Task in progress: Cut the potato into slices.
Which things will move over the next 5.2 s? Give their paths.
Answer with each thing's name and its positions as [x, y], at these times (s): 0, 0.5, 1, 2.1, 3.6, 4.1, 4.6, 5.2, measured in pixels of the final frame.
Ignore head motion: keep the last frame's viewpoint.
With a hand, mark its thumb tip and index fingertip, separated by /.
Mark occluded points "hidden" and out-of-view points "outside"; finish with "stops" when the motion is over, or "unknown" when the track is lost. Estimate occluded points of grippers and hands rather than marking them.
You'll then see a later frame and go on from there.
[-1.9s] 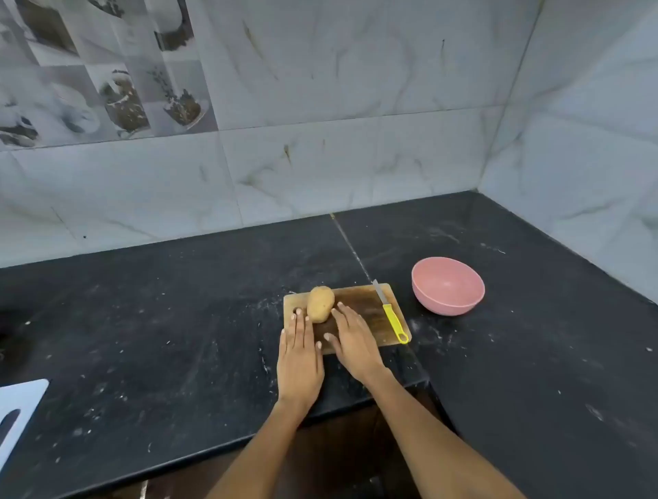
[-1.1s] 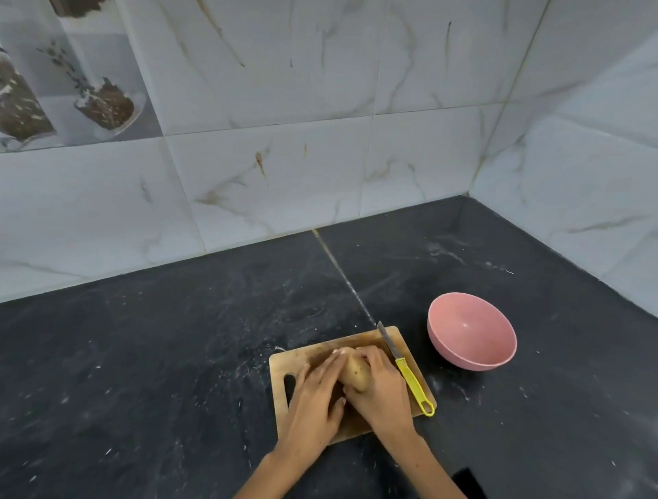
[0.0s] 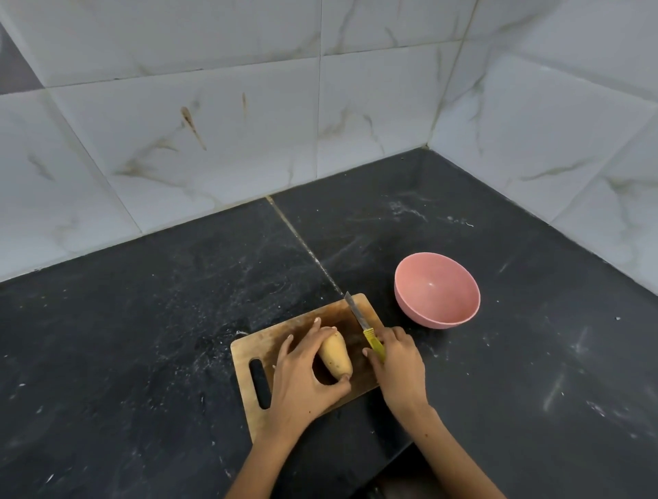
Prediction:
yellow-handled knife: [370, 334] [357, 357] [361, 343] [355, 357] [356, 363] [355, 364] [357, 366] [357, 374]
left hand: [350, 375]/[337, 325] [358, 377]/[334, 325] [356, 377]/[329, 324] [341, 357]/[321, 324] [341, 347]/[329, 325] [338, 348]/[326, 326] stops
right hand: [367, 343]/[374, 323] [358, 347]/[364, 342] [357, 341]/[362, 341] [354, 363]/[355, 372] [349, 366]/[352, 381] [356, 377]/[355, 378] [355, 380]/[355, 377] [362, 395]/[357, 383]

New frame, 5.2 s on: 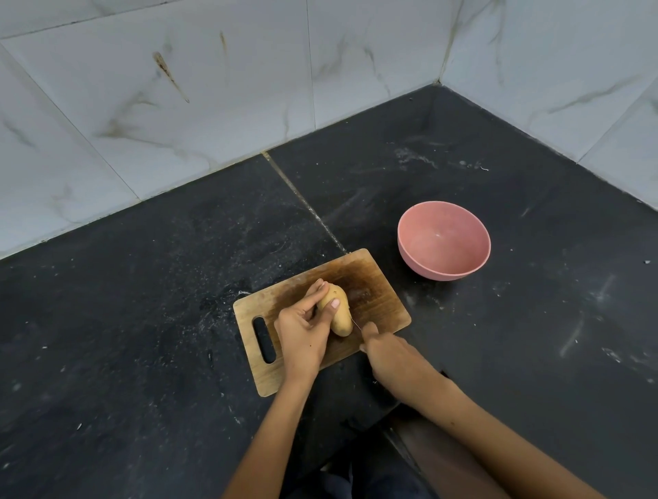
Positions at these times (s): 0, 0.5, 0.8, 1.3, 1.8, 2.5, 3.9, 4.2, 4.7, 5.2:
yellow-handled knife: [360, 328] [360, 328] [362, 333] [375, 321] [356, 313] [354, 312] [363, 329] [361, 335] [372, 326] [359, 294]
right hand: [364, 348]/[360, 337] [361, 344]/[360, 337] [362, 349]/[363, 344] [370, 324]/[369, 337] [353, 316]/[352, 322] [349, 320]/[352, 312] [360, 345]/[364, 345] [358, 350]/[363, 348] [364, 331]/[369, 344] [334, 296]/[342, 297]

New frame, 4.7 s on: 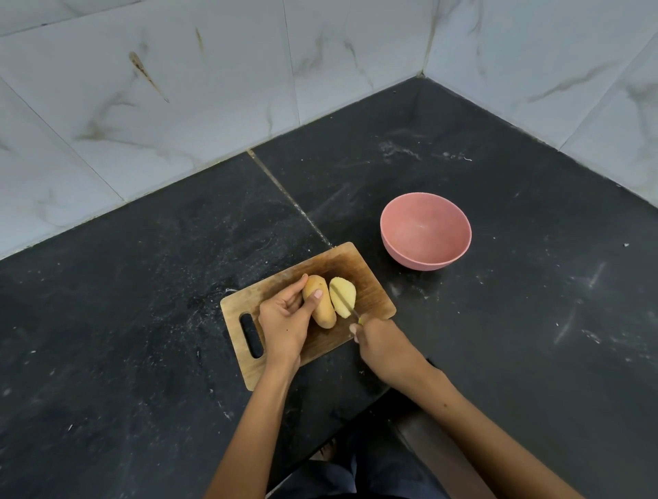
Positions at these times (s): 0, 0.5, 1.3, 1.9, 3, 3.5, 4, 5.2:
yellow-handled knife: [357, 317] [343, 287] [338, 276] [343, 293] [351, 312] [341, 312] [339, 316] [336, 308]
right hand: [349, 323]/[354, 335] [318, 289]/[327, 290] [325, 297]/[330, 299] [339, 297]/[340, 311] [347, 317]/[351, 320] [337, 321]/[341, 314] [335, 328]/[338, 316] [342, 324]/[341, 297]

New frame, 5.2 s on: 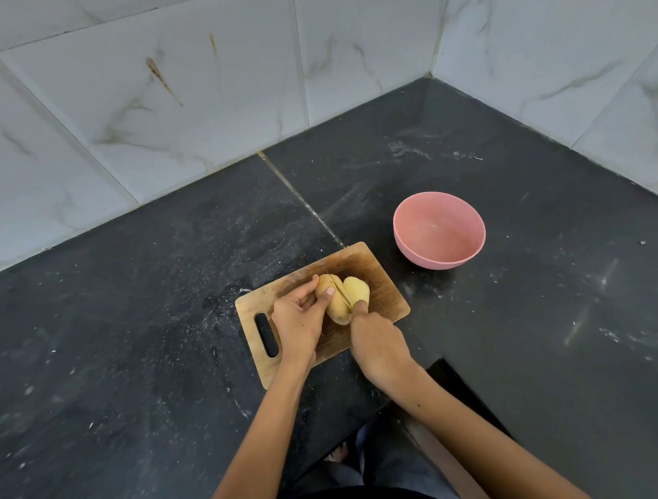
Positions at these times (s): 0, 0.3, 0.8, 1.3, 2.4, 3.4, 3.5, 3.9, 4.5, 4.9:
potato: [334, 299] [333, 299] [334, 300] [333, 303] [310, 304] stops
yellow-handled knife: [351, 308] [349, 303] [360, 326] [362, 309] [328, 305] [326, 302] [321, 297] [324, 308] [325, 313] [326, 320]
left hand: [331, 291]/[317, 275] [329, 291]/[315, 275] [332, 289]/[319, 273] [347, 305]/[326, 272] [306, 292]/[296, 280] [309, 290]/[300, 277] [308, 290]/[300, 278] [306, 291]/[298, 280] stops
right hand: [357, 323]/[354, 296] [353, 318]/[352, 296] [374, 346]/[365, 335] [362, 307]/[355, 323] [322, 310]/[324, 310] [324, 313]/[323, 316] [318, 307]/[320, 316] [323, 319]/[324, 331] [328, 319]/[328, 329] [328, 335]/[325, 325]

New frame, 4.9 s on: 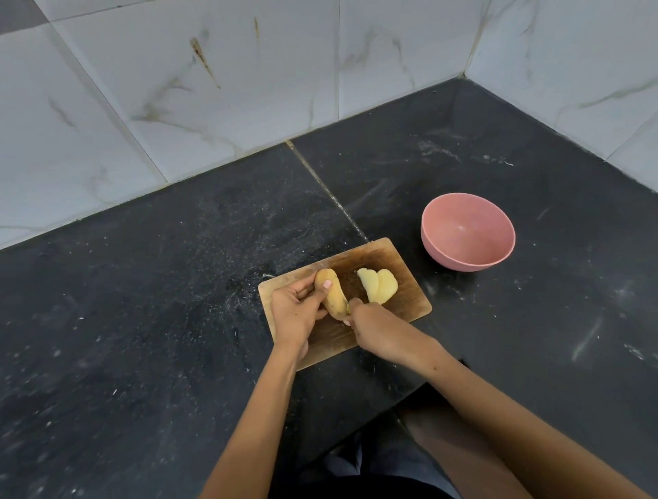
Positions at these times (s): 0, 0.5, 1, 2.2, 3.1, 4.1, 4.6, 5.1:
yellow-handled knife: [349, 312] [352, 320] [354, 321] [382, 348] [355, 309] [348, 302] [372, 331] [372, 311]
left hand: [328, 282]/[321, 270] [332, 281]/[328, 269] [342, 287]/[329, 269] [335, 285]/[323, 271] [339, 289]/[322, 273] [337, 290]/[324, 271] [335, 293]/[319, 267] [361, 321]/[333, 266]
right hand: [349, 326]/[346, 316] [357, 333]/[352, 323] [359, 339]/[355, 330] [378, 349]/[388, 370] [354, 319]/[355, 307] [353, 324]/[352, 312] [373, 342]/[372, 347] [369, 311]/[370, 315]

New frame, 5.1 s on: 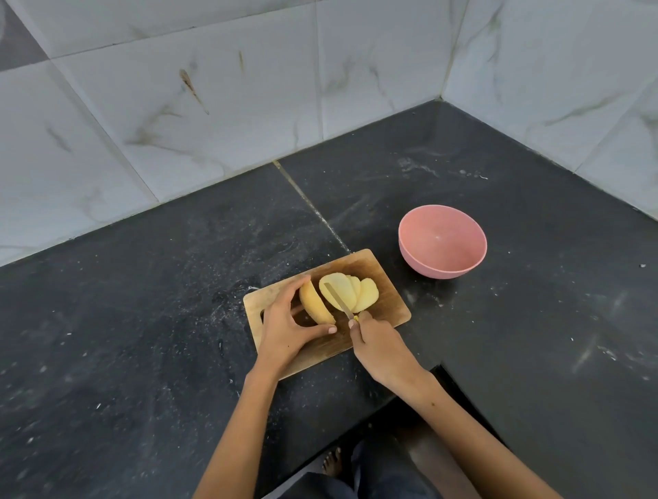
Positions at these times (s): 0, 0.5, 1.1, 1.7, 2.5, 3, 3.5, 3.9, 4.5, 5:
yellow-handled knife: [352, 318] [333, 303] [336, 303] [331, 299] [329, 303] [337, 315] [336, 313] [334, 313] [341, 331] [337, 322]
left hand: [340, 328]/[313, 276] [340, 322]/[310, 277] [342, 318]/[310, 278] [337, 319]/[307, 278] [334, 324]/[306, 278] [322, 294]/[305, 281] stops
right hand: [348, 318]/[350, 322] [327, 307]/[331, 303] [328, 308]/[333, 304] [328, 312]/[329, 301] [327, 312]/[328, 312] [337, 326]/[334, 330] [343, 328]/[336, 316] [334, 328]/[333, 321] [335, 340]/[341, 342] [330, 328]/[337, 331]

